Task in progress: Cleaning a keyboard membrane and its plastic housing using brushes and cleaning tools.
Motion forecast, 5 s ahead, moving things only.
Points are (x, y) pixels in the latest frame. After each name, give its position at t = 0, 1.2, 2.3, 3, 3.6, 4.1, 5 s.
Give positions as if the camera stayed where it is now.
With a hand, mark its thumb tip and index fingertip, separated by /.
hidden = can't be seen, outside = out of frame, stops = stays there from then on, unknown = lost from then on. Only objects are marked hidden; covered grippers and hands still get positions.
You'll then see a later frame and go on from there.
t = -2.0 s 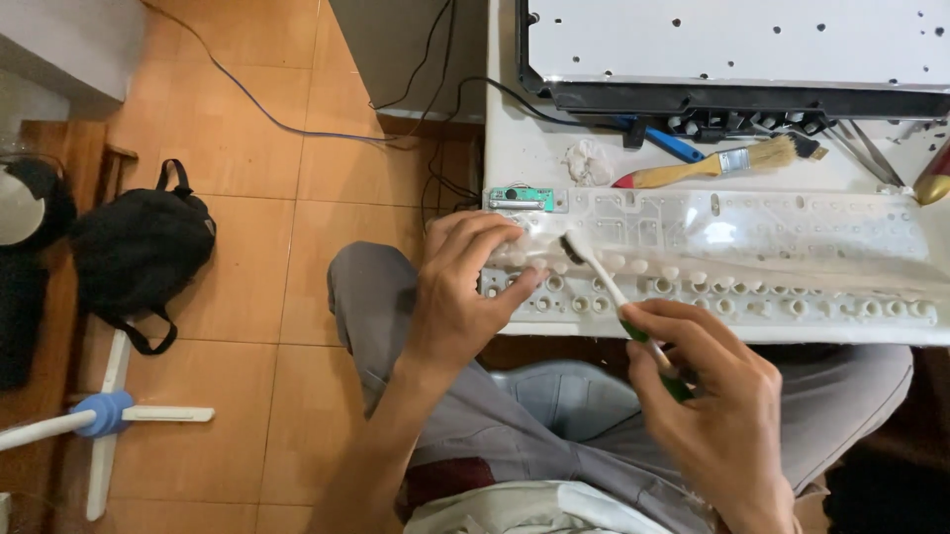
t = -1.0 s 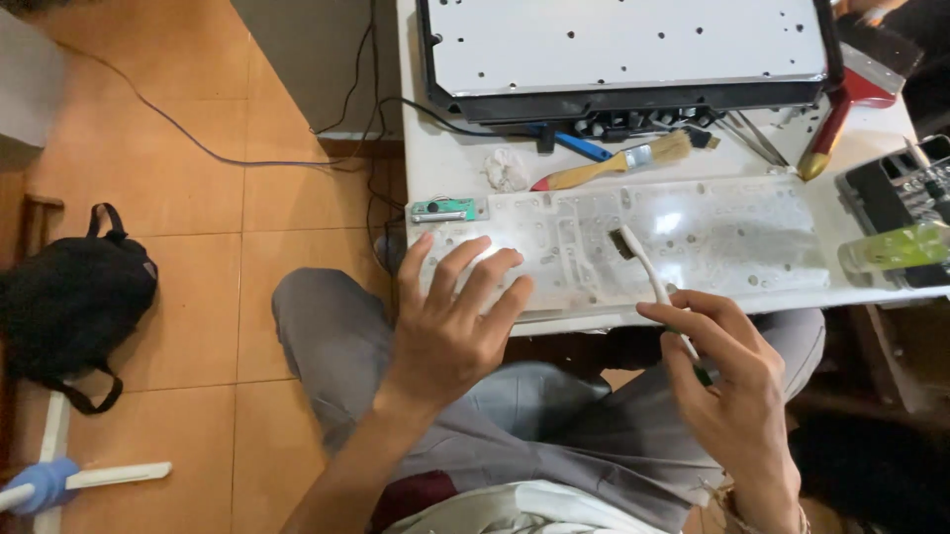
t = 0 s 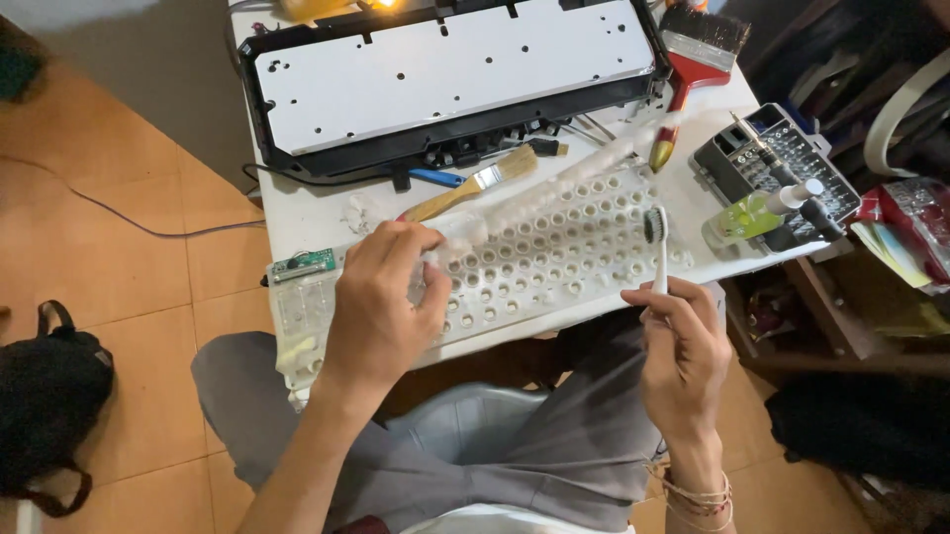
white and green toothbrush: (661, 277) (620, 265) (426, 240) (410, 240) (433, 228) (439, 232) (446, 314)
translucent keyboard membrane with rubber domes: (497, 220) (433, 153) (426, 151) (423, 145) (422, 144) (420, 136) (405, 152)
left hand: (427, 266)/(439, 249) (373, 152)/(392, 124) (317, 265)/(293, 184) (314, 254)/(267, 230) (365, 222)/(287, 170) (355, 224)/(296, 182) (370, 366)/(275, 273)
right hand: (659, 320)/(626, 299) (621, 306)/(595, 290) (419, 289)/(405, 258) (401, 279)/(387, 249) (414, 264)/(411, 234) (450, 266)/(427, 223) (464, 342)/(444, 316)

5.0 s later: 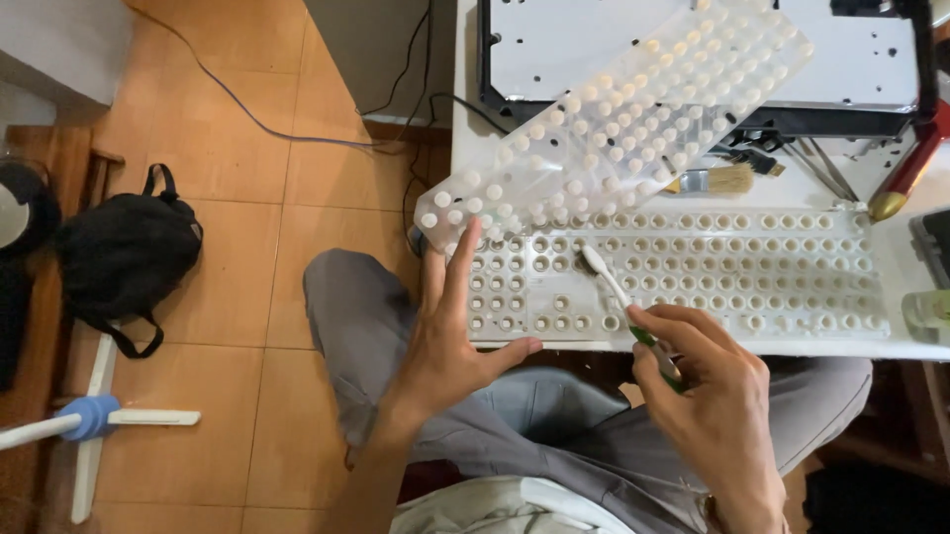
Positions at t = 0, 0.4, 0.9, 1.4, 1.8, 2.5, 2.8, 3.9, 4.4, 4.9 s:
white and green toothbrush: (631, 314) (589, 351) (571, 364) (504, 369) (513, 315) (498, 310) (522, 298) (624, 368) (688, 398) (799, 399)
left hand: (541, 342)/(477, 222) (532, 346)/(466, 225) (511, 350)/(450, 230) (511, 351)/(408, 228) (512, 349)/(430, 270) (509, 347)/(436, 262) (512, 355)/(440, 263) (517, 349)/(455, 268) (562, 366)/(569, 320) (631, 373)/(647, 293)
right hand: (645, 349)/(629, 315) (600, 382)/(578, 351) (585, 397)/(570, 367) (520, 396)/(495, 375) (528, 347)/(511, 319) (522, 338)/(498, 308) (540, 331)/(520, 298) (645, 399)/(621, 374) (706, 428)/(685, 400) (803, 425)/(797, 395)

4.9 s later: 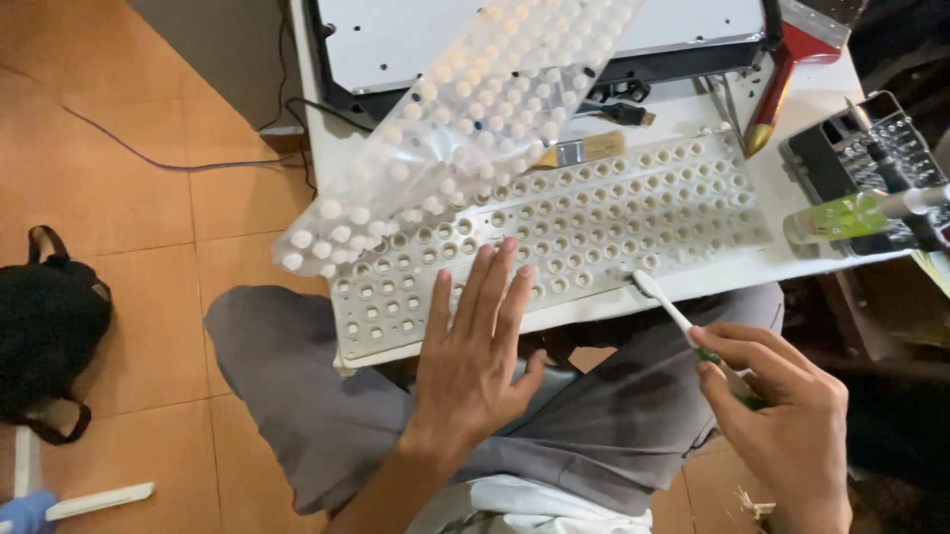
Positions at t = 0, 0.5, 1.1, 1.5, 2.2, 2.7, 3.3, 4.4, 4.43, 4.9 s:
white and green toothbrush: (696, 338) (708, 345) (723, 361) (781, 357) (792, 338) (848, 313) (833, 234) (768, 326) (761, 325) (713, 335)
white perforated keyboard plate: (552, 240) (552, 240) (539, 261) (532, 259) (536, 262) stops
small spray bottle of yellow-green cleaner: (852, 218) (852, 218) (852, 218) (852, 218) (852, 218) (852, 218) (805, 182) (733, 118) stops
left hand: (542, 347)/(531, 267) (583, 344)/(574, 271) (643, 342)/(630, 260) (656, 326)/(627, 269) (675, 311)/(637, 260) (697, 310)/(650, 250) (846, 194)/(879, 130) (643, 334)/(627, 193) (643, 332)/(629, 193) (653, 320)/(628, 191)
right hand: (704, 362)/(693, 334) (716, 364)/(706, 349) (726, 381)/(723, 369) (788, 377)/(780, 357) (792, 357)/(792, 333) (812, 329)/(843, 310) (795, 247)/(827, 208) (775, 352)/(768, 319) (765, 354)/(760, 322) (724, 361)/(710, 329)

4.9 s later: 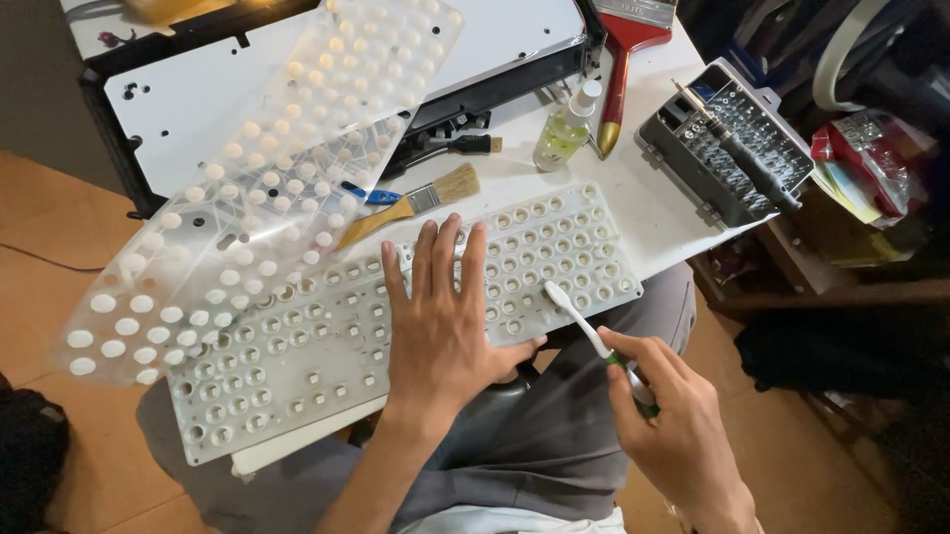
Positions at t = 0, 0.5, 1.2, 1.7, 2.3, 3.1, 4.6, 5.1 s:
white and green toothbrush: (601, 347) (599, 347) (593, 343) (594, 344) (594, 346) (593, 346) (667, 317) (638, 285)
left hand: (547, 341)/(478, 227) (539, 345)/(474, 230) (563, 353)/(473, 228) (554, 334)/(480, 229) (557, 337)/(481, 235) (556, 337)/(482, 238) (596, 338)/(548, 235) (599, 340)/(538, 219)
right hand: (615, 371)/(597, 341) (612, 370)/(594, 343) (606, 366)/(588, 335) (606, 366)/(586, 334) (605, 369)/(586, 336) (604, 367)/(586, 335) (675, 343)/(668, 311) (645, 307)/(640, 277)

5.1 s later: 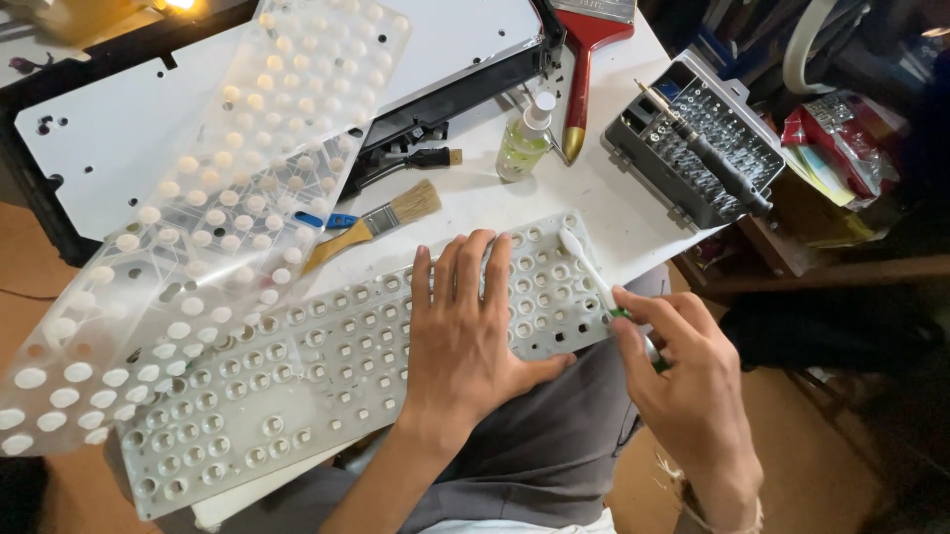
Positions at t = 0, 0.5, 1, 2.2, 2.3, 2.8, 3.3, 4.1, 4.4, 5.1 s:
white and green toothbrush: (610, 300) (597, 299) (621, 295) (637, 316) (642, 319) (554, 298) (535, 312) (525, 325) (495, 326) (535, 358)
left hand: (575, 357)/(503, 239) (585, 352)/(501, 238) (581, 356)/(502, 238) (568, 351)/(501, 238) (570, 364)/(498, 235) (550, 358)/(460, 247) (509, 375)/(410, 260) (510, 379)/(408, 261) stops
right hand: (618, 324)/(612, 291) (606, 321)/(595, 285) (631, 320)/(626, 286) (643, 338)/(636, 310) (646, 342)/(640, 311) (562, 321)/(551, 288) (544, 335)/(535, 306) (535, 352)/(523, 323) (505, 355)/(498, 325) (550, 384)/(536, 351)

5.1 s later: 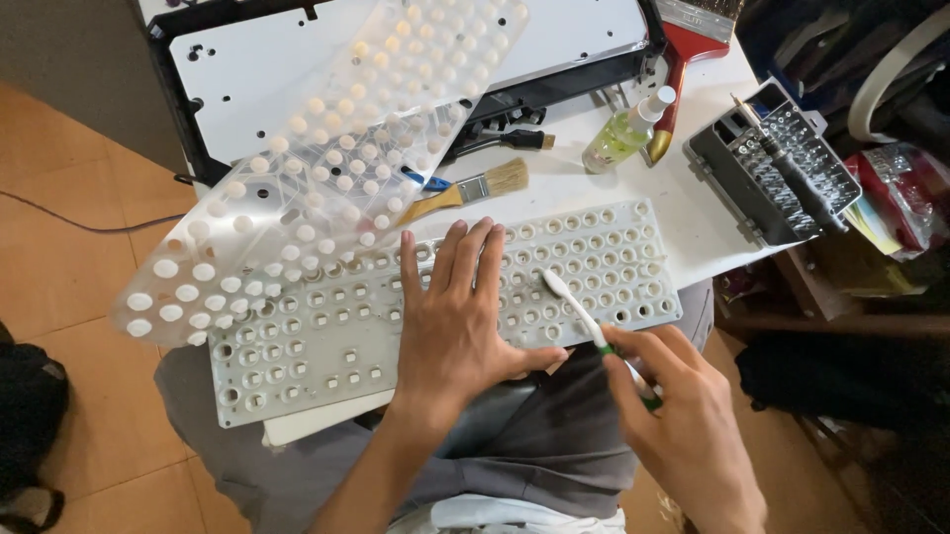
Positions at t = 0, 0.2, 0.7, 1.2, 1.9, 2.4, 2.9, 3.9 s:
white and green toothbrush: (600, 338) (597, 326) (648, 315) (648, 336) (616, 300) (599, 302) (639, 305) (674, 354)
white perforated keyboard plate: (444, 310) (445, 309) (448, 316) (457, 293) (444, 286) (452, 286) (454, 294) (448, 309)
left hand: (568, 359)/(498, 229) (568, 358)/(499, 229) (574, 367)/(529, 260) (571, 337)/(519, 242) (519, 324)/(526, 267) (539, 295)/(543, 263) (531, 322)/(538, 278) (557, 341)/(553, 271)
right hand: (612, 363)/(600, 332) (606, 350)/(595, 320) (657, 343)/(652, 314) (660, 358)/(648, 342) (630, 311)/(622, 293) (620, 320)/(601, 293) (656, 326)/(641, 296) (687, 386)/(676, 364)

